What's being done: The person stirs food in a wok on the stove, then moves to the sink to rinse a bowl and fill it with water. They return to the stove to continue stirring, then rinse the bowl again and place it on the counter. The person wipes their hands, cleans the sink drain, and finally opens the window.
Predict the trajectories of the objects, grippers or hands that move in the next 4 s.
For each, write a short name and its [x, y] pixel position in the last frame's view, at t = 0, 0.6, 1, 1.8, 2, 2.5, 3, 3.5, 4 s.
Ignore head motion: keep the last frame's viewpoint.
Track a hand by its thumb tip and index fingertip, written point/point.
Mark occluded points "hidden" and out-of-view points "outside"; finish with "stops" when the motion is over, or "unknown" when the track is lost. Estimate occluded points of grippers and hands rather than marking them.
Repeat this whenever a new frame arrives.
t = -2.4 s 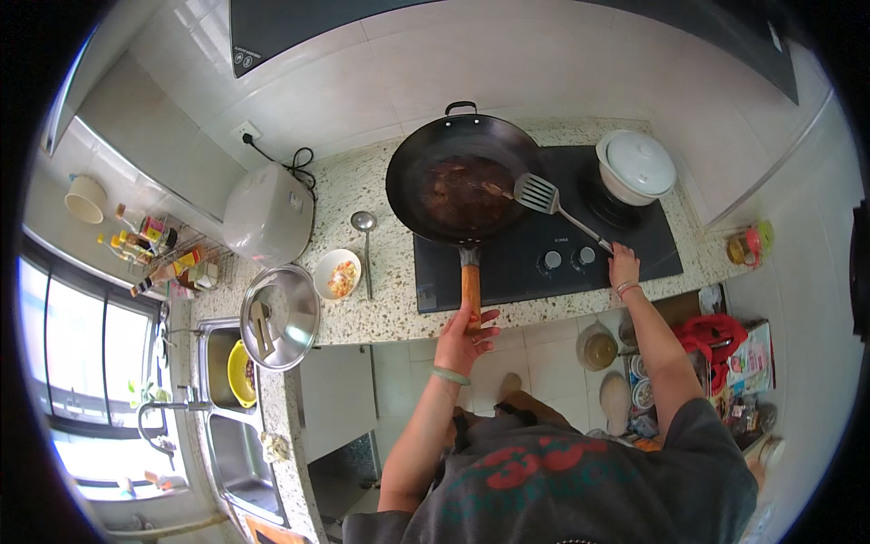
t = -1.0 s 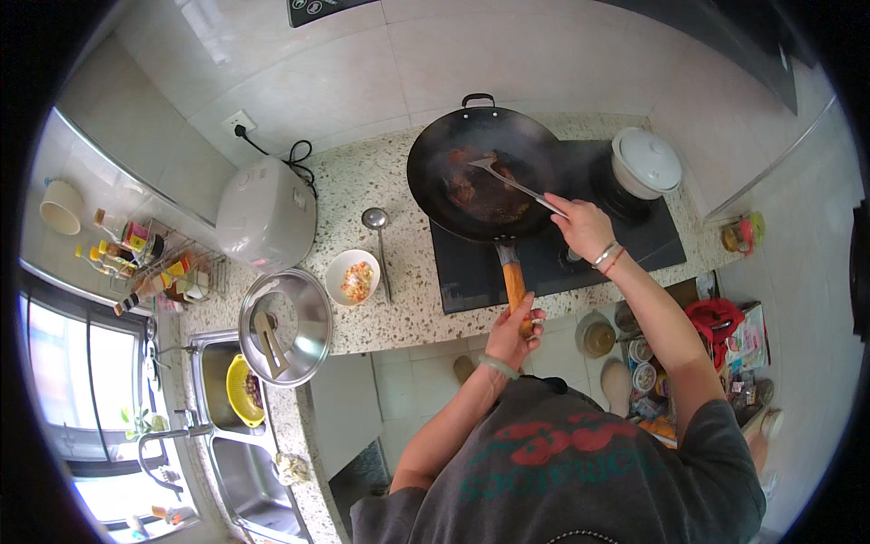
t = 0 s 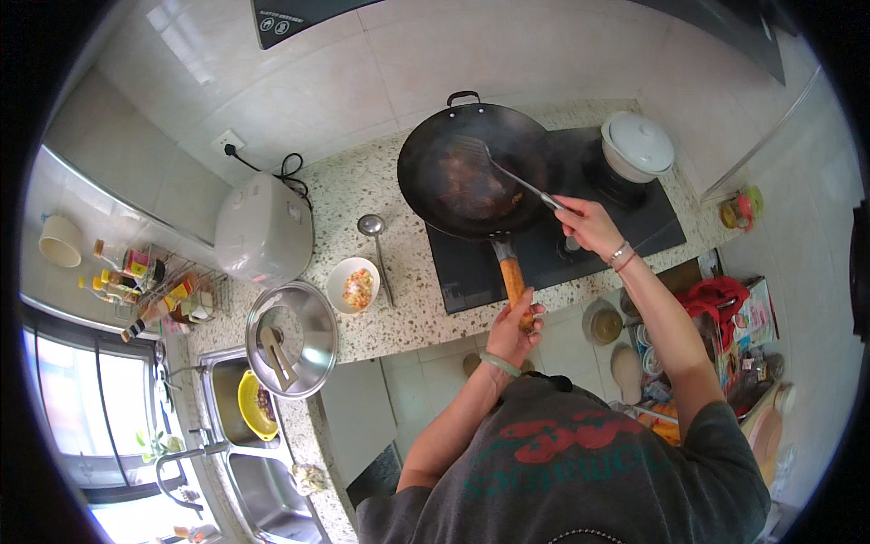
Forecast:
metal slotted spatula: [517, 178] [543, 210] [514, 220] [536, 197] [566, 201] [516, 187] [543, 220] [533, 190] [529, 208]
left hand: [527, 294]/[534, 291] [527, 295]/[533, 292] [530, 294]/[538, 291] [527, 297]/[536, 293] [529, 298]/[537, 294] [525, 296]/[533, 292] [523, 301]/[531, 295] [520, 300]/[530, 297] [494, 297]/[522, 302]
right hand: [558, 213]/[552, 199] [600, 248]/[588, 226] [560, 252]/[553, 233] [583, 231]/[574, 209] [602, 240]/[598, 218] [555, 220]/[544, 199] [589, 261]/[584, 238] [563, 224]/[559, 205] [570, 253]/[561, 230]

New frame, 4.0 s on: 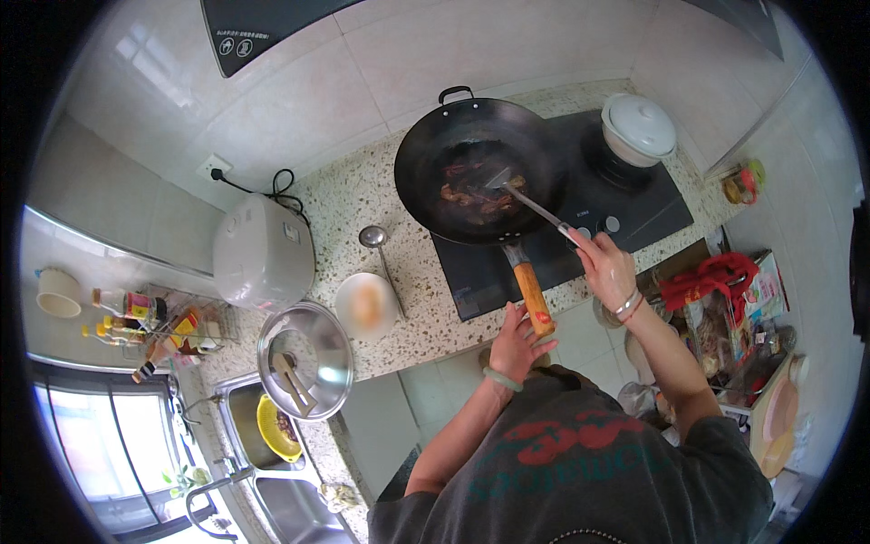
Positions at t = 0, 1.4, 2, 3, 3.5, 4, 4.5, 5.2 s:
black wok with wooden handle: [474, 170] [495, 164] stops
metal slotted spatula: [536, 207] [551, 207] [558, 211] stops
white ceramic pot lid: [642, 125] [642, 125] [635, 126] [633, 120] [627, 130] [629, 128] [675, 148] [760, 355]
left hand: [508, 303]/[537, 304] [577, 262]/[594, 246] [642, 223]/[647, 220] [655, 177]/[652, 175] [648, 193]/[645, 190] [647, 202]/[646, 199] [655, 217]/[651, 218] [731, 335]/[719, 342]
right hand: [582, 251]/[572, 229] [592, 253]/[582, 225] [644, 115]/[644, 102] [638, 105]/[642, 100] [633, 117]/[634, 108] [636, 114]/[639, 106] [686, 143]/[693, 136] [770, 358]/[774, 362]

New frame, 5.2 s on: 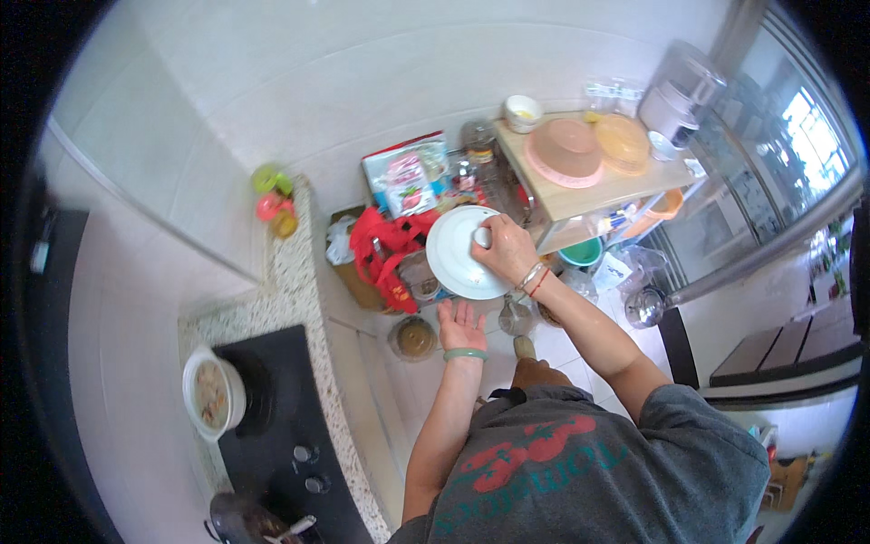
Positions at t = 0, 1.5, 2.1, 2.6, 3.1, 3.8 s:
white ceramic pot lid: [472, 252] [631, 220] [648, 236] [649, 240] [645, 232] [579, 216]
pink mesh food cover: [564, 151] [591, 131] [619, 148] [624, 140] [631, 109] [461, 232]
yellow mesh food cover: [621, 141] [621, 141] [621, 141] [629, 137] [640, 107] [470, 225]
left hand: [435, 302]/[446, 299] [572, 160]/[573, 164] [601, 159]/[594, 172] [601, 150]/[604, 158] [600, 123]/[607, 128] [433, 264]/[441, 266]
right hand: [477, 242]/[487, 227] [637, 221]/[644, 216] [654, 238]/[662, 234] [656, 240]/[663, 237] [654, 233]/[661, 229] [590, 210]/[595, 200]

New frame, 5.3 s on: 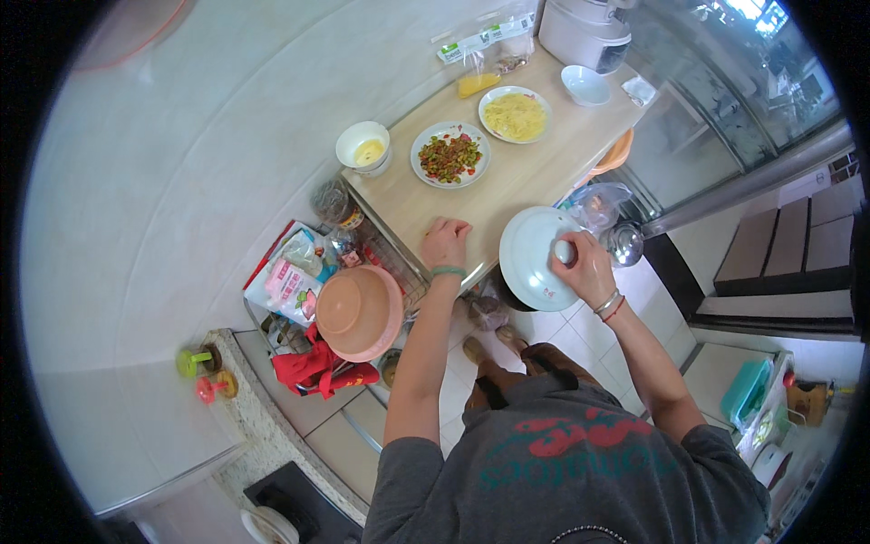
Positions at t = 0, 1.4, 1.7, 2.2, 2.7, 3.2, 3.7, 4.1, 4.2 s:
white ceramic pot lid: [545, 258] [443, 230] stops
empty white bowl: [586, 86] [586, 86] [586, 86] [586, 86] [586, 86] [586, 86] [583, 83] [591, 107] [596, 167]
left hand: [468, 228]/[463, 228] [479, 318]/[483, 316] [487, 321]/[492, 322] [472, 338]/[479, 337] [498, 331]/[502, 333] [577, 275]/[589, 274] [593, 271]/[602, 268] [599, 269]/[601, 265] [595, 292]/[597, 287]
right hand: [557, 257]/[566, 241] [511, 190]/[495, 175] [507, 191]/[493, 179] [492, 307]/[496, 311] [536, 231]/[530, 240] [512, 190]/[490, 182] [583, 99]/[572, 115] [596, 126]/[590, 135] [604, 170]/[597, 183]

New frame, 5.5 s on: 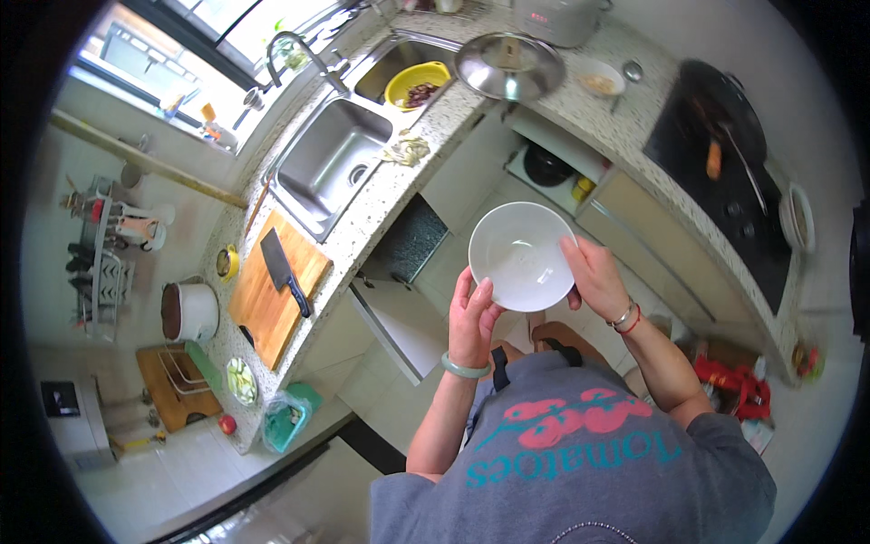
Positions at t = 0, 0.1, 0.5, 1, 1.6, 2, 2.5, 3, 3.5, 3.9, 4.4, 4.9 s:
empty white bowl: [523, 256] [500, 228] [377, 195] [313, 146] [293, 104] [296, 100] [296, 105] [298, 118] [302, 122] [301, 125] [308, 116] [314, 109]
crumpled dishcloth: [405, 150] [405, 150] [405, 150] [417, 118] [408, 107] stops
left hand: [482, 282]/[487, 262] [470, 269]/[468, 250] [393, 244]/[376, 233] [335, 187]/[326, 184] [301, 133]/[303, 137] [303, 130]/[305, 135] [300, 132]/[307, 138] [305, 147]/[311, 152] [306, 152]/[309, 158] [306, 153]/[307, 159] [320, 147]/[325, 149] [329, 135]/[326, 142]
right hand: [567, 242]/[559, 265] [545, 214]/[541, 241] [421, 174]/[414, 177] [432, 132]/[430, 132] [341, 61]/[348, 51] [351, 54]/[351, 52] [322, 110]/[315, 103] [335, 146]/[320, 133] [335, 156]/[317, 150] [338, 157]/[314, 147] [336, 124]/[338, 120] [348, 112]/[342, 105]

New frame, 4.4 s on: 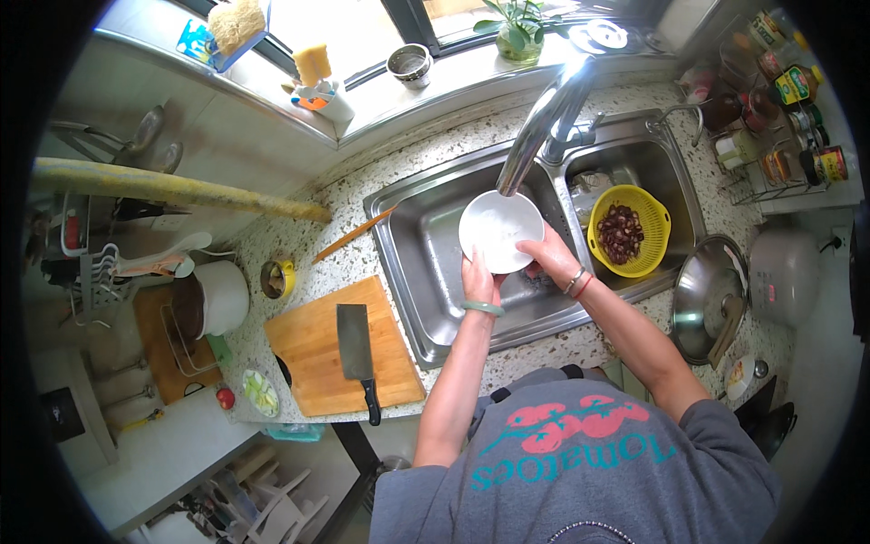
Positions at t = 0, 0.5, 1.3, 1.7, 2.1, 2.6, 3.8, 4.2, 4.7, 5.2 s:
empty white bowl: [502, 231] [518, 231] [498, 228] [488, 236] [491, 243] [482, 248] [518, 222] [499, 231] [491, 228] [498, 221]
left hand: [478, 240]/[478, 231] [498, 223]/[486, 222] [487, 250]/[472, 223] [478, 262]/[457, 232] [476, 266]/[458, 241] [469, 267]/[460, 250] [513, 233]/[504, 233] [472, 229]/[474, 223] [478, 243]/[481, 231] [489, 242]/[467, 213]
right hand: [522, 243]/[524, 217] [548, 241]/[544, 207] [521, 214]/[528, 214] [503, 225]/[508, 224] [498, 237]/[507, 232] [499, 229]/[501, 222] [540, 244]/[543, 210] [520, 242]/[514, 234] [538, 191]/[535, 193] [603, 115]/[606, 112]

